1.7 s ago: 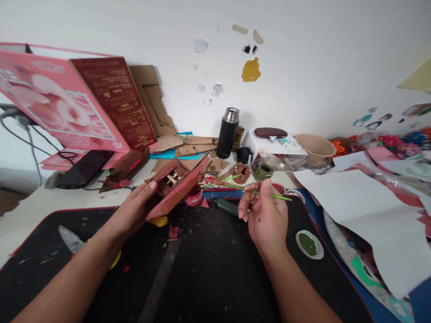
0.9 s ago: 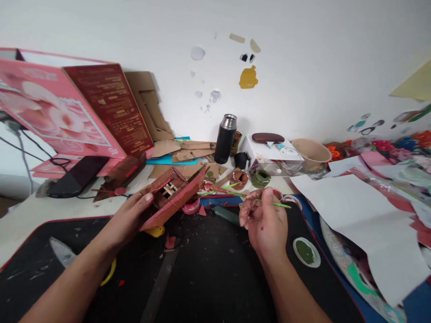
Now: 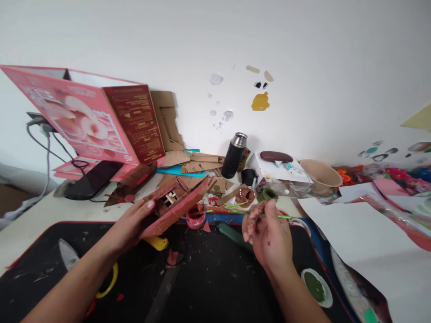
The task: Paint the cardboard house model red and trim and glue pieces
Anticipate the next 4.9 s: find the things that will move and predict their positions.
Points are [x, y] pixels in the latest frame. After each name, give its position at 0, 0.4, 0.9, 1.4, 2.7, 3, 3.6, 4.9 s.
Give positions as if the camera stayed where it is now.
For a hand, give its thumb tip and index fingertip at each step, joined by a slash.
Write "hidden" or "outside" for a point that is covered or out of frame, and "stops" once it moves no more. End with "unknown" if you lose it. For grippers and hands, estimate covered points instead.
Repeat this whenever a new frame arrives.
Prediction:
right hand: [275, 197]/[253, 215] [272, 202]/[252, 212] [267, 204]/[247, 215] [266, 203]/[249, 214] [267, 200]/[252, 212] [279, 196]/[255, 208] [273, 197]/[253, 211] [279, 194]/[258, 208]

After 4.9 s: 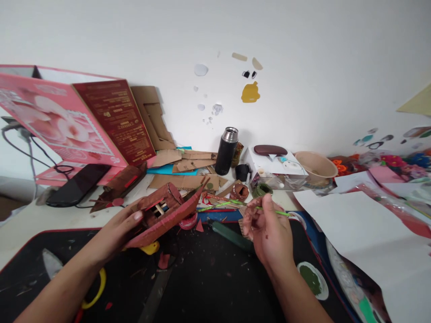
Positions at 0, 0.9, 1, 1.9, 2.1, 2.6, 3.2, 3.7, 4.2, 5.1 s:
red cardboard houseboat model: [164, 214] [165, 211] [165, 212] [166, 214] [166, 214] [165, 214] [166, 210] [165, 204] [171, 206] [171, 207]
green-handled paintbrush: [249, 207] [246, 216] [246, 216] [248, 209] [248, 209] [249, 207] [249, 212] [245, 219] [229, 241] [226, 246]
right hand: [269, 191]/[249, 206] [247, 202]/[237, 217] [246, 202]/[237, 217] [262, 195]/[244, 209] [266, 193]/[245, 208] [268, 193]/[249, 207] [262, 196]/[246, 211] [258, 204]/[243, 219] [236, 228]/[220, 238] [231, 233]/[217, 243]

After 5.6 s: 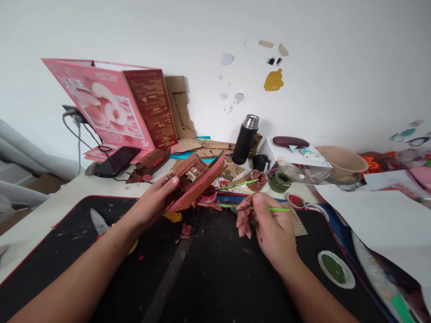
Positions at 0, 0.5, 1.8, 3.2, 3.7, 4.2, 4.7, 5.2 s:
green-handled paintbrush: [248, 207] [261, 198] [252, 206] [233, 212] [225, 223] [234, 213] [239, 212] [262, 199]
right hand: [255, 192]/[239, 209] [272, 182]/[252, 198] [262, 191]/[243, 207] [240, 200]/[225, 216] [229, 211]/[217, 230] [242, 200]/[227, 217] [245, 198]/[230, 216] [274, 185]/[253, 199]

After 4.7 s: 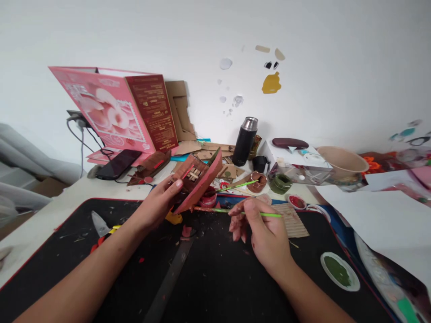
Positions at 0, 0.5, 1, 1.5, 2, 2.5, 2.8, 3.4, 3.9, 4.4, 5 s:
red cardboard houseboat model: [197, 179] [199, 180] [200, 181] [190, 172] [194, 174] [205, 182] [208, 182] [213, 189] [213, 190] [238, 213] [227, 243]
green-handled paintbrush: [238, 212] [261, 199] [263, 200] [285, 187] [277, 184] [281, 180] [271, 188] [250, 198] [253, 191] [290, 181] [286, 183]
left hand: [184, 179]/[192, 179] [186, 178]/[193, 180] [185, 181]/[193, 177] [185, 177]/[181, 174] [192, 195]/[178, 172] [195, 199]/[188, 177] [196, 198]/[190, 177] [193, 198]/[195, 183] [193, 199]/[196, 184] [209, 227]/[205, 194] [212, 262]/[198, 227]
right hand: [244, 198]/[230, 216] [272, 184]/[252, 200] [271, 182]/[252, 199] [301, 171]/[277, 185] [281, 173]/[263, 180] [282, 182]/[266, 184] [267, 201]/[253, 192] [233, 219]/[231, 210] [229, 217]/[233, 209] [272, 196]/[265, 195] [274, 201]/[265, 203]

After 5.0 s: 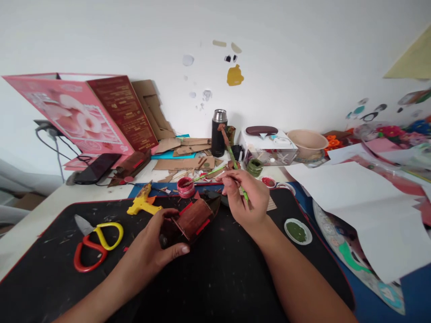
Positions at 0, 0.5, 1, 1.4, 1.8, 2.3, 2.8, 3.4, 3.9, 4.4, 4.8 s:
red cardboard houseboat model: [194, 220] [190, 223] [190, 220] [191, 220] [199, 231] [168, 181] [150, 155] [156, 151] [162, 155] stops
green-handled paintbrush: [234, 162] [233, 165] [234, 162] [232, 165] [237, 163] [250, 157] [238, 164] [213, 179] [210, 183] [204, 186] [196, 193]
left hand: [188, 240]/[177, 214] [158, 194]/[186, 191] [189, 203]/[213, 217] [194, 209]/[212, 225] [193, 215]/[223, 230] [156, 192]/[167, 166] [151, 152]/[149, 155] [149, 149]/[156, 158] [161, 154]/[164, 165] [162, 154]/[165, 167] [164, 155]/[167, 167]
right hand: [224, 179]/[219, 181] [225, 177]/[218, 180] [226, 172]/[220, 175] [224, 173]/[217, 178] [230, 171]/[223, 175] [246, 161]/[237, 167] [241, 169]/[228, 171] [226, 184]/[204, 177] [217, 187]/[195, 181] [206, 188]/[193, 186] [198, 193]/[186, 198]

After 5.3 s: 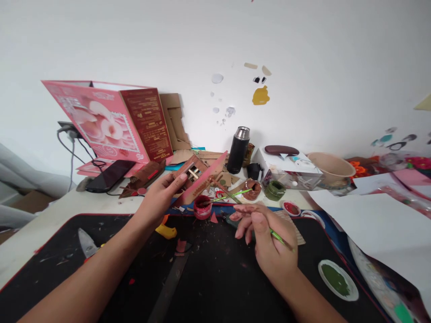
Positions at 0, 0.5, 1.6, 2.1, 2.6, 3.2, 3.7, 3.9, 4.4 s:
green-handled paintbrush: [249, 213] [236, 223] [252, 213] [250, 215] [258, 210] [246, 219] [258, 210] [249, 217] [258, 210]
right hand: [251, 213]/[234, 211] [237, 224]/[221, 228] [255, 212]/[238, 213] [252, 214]/[234, 217] [260, 208]/[241, 209] [247, 218]/[229, 223] [260, 207]/[241, 210] [249, 215]/[232, 220] [258, 208]/[241, 210]

